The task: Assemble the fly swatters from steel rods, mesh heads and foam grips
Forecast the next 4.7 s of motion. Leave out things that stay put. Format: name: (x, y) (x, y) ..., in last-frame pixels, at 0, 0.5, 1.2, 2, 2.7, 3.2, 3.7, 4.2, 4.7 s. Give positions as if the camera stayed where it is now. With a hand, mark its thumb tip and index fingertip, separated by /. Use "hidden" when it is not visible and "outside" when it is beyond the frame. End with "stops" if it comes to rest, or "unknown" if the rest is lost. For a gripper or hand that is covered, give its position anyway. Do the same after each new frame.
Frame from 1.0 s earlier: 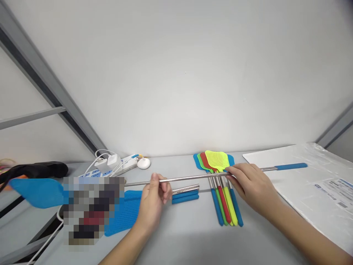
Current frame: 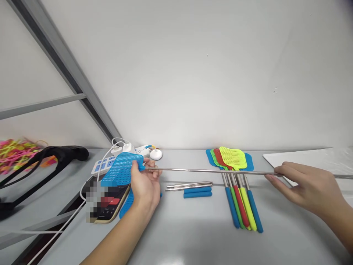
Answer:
blue fly swatter with telescopic handle: (232, 172) (233, 186) (224, 192) (205, 191) (202, 211) (246, 162) (245, 178) (246, 181) (245, 183)
left hand: (136, 160)/(147, 160) (157, 169)/(174, 174) (161, 167)/(178, 169) (151, 168)/(160, 158) (190, 185)/(215, 184) (211, 202)/(220, 213) (211, 207)/(218, 219) (210, 209)/(217, 219) (204, 194)/(202, 199)
right hand: (270, 176)/(278, 178) (250, 191)/(260, 193) (231, 196)/(232, 195) (245, 201)/(253, 203) (214, 222)/(226, 259) (257, 177)/(250, 166) (257, 186)/(249, 186) (247, 187)/(243, 186) (249, 182)/(247, 184)

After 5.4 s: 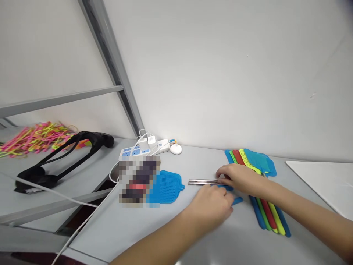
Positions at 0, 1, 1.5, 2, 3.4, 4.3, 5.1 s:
telescopic steel rod: (212, 182) (327, 192) (308, 194) (285, 195) (237, 156) (233, 158) (254, 183)
blue foam grip: (229, 201) (238, 215) (240, 225) (236, 221) (228, 173) (226, 173) (236, 188)
blue foam grip: (223, 189) (235, 206) (225, 203) (225, 203) (225, 203) (220, 188) (212, 180)
left hand: (233, 209)/(227, 204) (246, 215)/(240, 214) (257, 228)/(247, 228) (259, 226)/(242, 229) (225, 191)/(225, 175) (224, 191)/(217, 188) (217, 183)/(213, 178)
right hand: (222, 177)/(221, 181) (293, 198)/(291, 195) (285, 204)/(281, 202) (266, 202)/(263, 204) (232, 143)/(240, 160) (230, 151)/(237, 168) (249, 167)/(255, 188)

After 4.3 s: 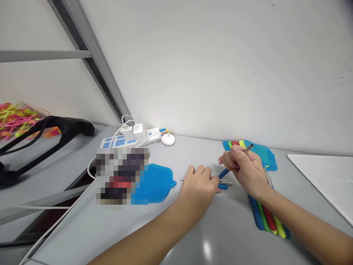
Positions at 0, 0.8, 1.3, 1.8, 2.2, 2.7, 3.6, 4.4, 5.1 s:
telescopic steel rod: (239, 158) (270, 188) (278, 238) (247, 221) (263, 202) (274, 183) (294, 178) (260, 180) (234, 199)
blue foam grip: (225, 172) (240, 198) (249, 246) (252, 242) (265, 227) (278, 220) (289, 212) (275, 212) (265, 225)
blue mesh swatter head: (154, 184) (154, 184) (154, 184) (157, 186) (199, 200) (237, 218) (228, 199) (198, 163) (185, 159)
telescopic steel rod: (206, 181) (203, 174) (202, 163) stops
blue foam grip: (216, 185) (207, 176) stops
left hand: (220, 189)/(212, 185) (212, 179)/(208, 174) (177, 212)/(174, 183) (159, 210)/(164, 206) (195, 170)/(197, 171) (230, 190)/(221, 175) (239, 203)/(240, 189) (212, 172)/(216, 179) (194, 169)/(193, 177)
right hand: (234, 147)/(239, 167) (261, 172)/(266, 199) (250, 234)/(240, 226) (234, 238)/(228, 237) (249, 219)/(240, 207) (256, 201)/(254, 206) (261, 201)/(265, 198) (261, 197)/(245, 195) (248, 217)/(233, 202)

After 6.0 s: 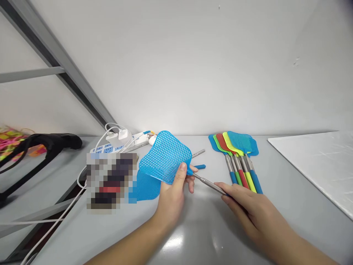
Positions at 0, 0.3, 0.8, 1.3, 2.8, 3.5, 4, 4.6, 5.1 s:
telescopic steel rod: (215, 188) (216, 194) (221, 198) (223, 188) (217, 181) (202, 164) (183, 169) (166, 169) (145, 171)
blue foam grip: (242, 206) hidden hidden hidden (301, 187) (329, 172) (320, 177) (302, 173) (258, 176)
blue mesh swatter head: (167, 157) (174, 158) (175, 158) (173, 166) (111, 173) (62, 151) (26, 153) (24, 160) hidden
left hand: (184, 164)/(192, 170) (192, 169)/(202, 174) (195, 170)/(208, 181) (204, 175)/(207, 179) (182, 171)/(188, 196) (143, 147)/(141, 171) (152, 153)/(160, 177) (159, 152)/(159, 175) (175, 160)/(176, 184)
right hand: (228, 199)/(214, 188) (223, 198)/(214, 207) (224, 195)/(218, 214) (224, 194)/(219, 194) (241, 187)/(242, 183) (258, 171)/(268, 175) (248, 176)/(257, 181) (247, 172)/(257, 178) (241, 177)/(244, 178)

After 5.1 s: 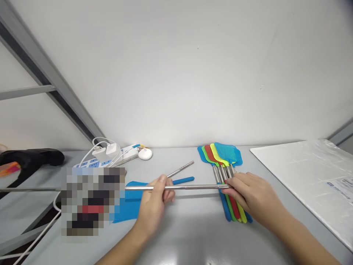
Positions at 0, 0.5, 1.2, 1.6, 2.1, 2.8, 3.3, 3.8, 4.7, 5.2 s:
telescopic steel rod: (132, 188) (139, 178) (131, 182) (122, 202) (152, 174) (155, 180) (172, 170) (182, 172) (190, 205) (208, 184)
blue foam grip: (240, 186) (254, 177) (257, 177) (238, 192) (258, 175) (255, 181) (267, 175) (272, 175) (215, 210) (225, 198)
blue mesh swatter head: hidden hidden hidden hidden (21, 172) (27, 180) (62, 166) (74, 169) (141, 201) (170, 156)
left hand: (163, 175)/(163, 200) (159, 165)/(151, 189) (163, 172)/(163, 196) (175, 181)/(173, 206) (159, 165)/(157, 185) (172, 173)/(167, 193) (141, 156)/(141, 176) (120, 161)/(141, 171) (164, 188)/(182, 188) (174, 179)/(185, 174)
right hand: (225, 189)/(229, 190) (234, 179)/(243, 184) (235, 182)/(236, 178) (222, 194)/(223, 190) (242, 179)/(243, 177) (237, 183)/(243, 183) (249, 177)/(256, 177) (249, 176)/(263, 179) (196, 208)/(212, 213) (216, 192)/(213, 191)

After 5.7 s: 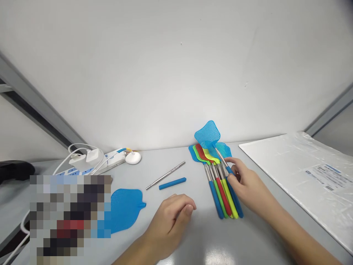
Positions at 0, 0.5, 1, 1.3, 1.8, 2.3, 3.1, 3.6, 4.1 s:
telescopic steel rod: (222, 159) (188, 183) (211, 171) (215, 170) (216, 172) (216, 171) (208, 179) stops
blue foam grip: (234, 178) (203, 213) (215, 195) (219, 195) (218, 197) (218, 197) (222, 206) stops
blue mesh swatter head: (207, 135) (168, 147) (199, 143) (205, 145) (208, 148) (207, 148) (205, 153) stops
telescopic steel rod: (166, 175) (166, 175) (166, 175) (166, 175) (166, 175) (166, 175) (166, 175) (168, 181) (218, 180)
blue foam grip: (173, 183) (173, 183) (173, 183) (173, 183) (173, 183) (173, 183) (173, 183) (183, 197) (177, 208)
left hand: (191, 204)/(196, 215) (197, 194)/(195, 210) (214, 171)/(212, 183) (219, 173)/(215, 184) (221, 174)/(217, 185) (220, 174)/(216, 186) (170, 198)/(169, 192) (181, 208)/(181, 202) (186, 213)/(182, 204)
right hand: (230, 173)/(224, 162) (199, 220)/(190, 189) (235, 158)/(233, 163) (230, 160)/(230, 166) (228, 162)/(228, 167) (225, 164)/(227, 169) (206, 186)/(206, 185) (177, 172)/(177, 177) (214, 181)/(215, 175)

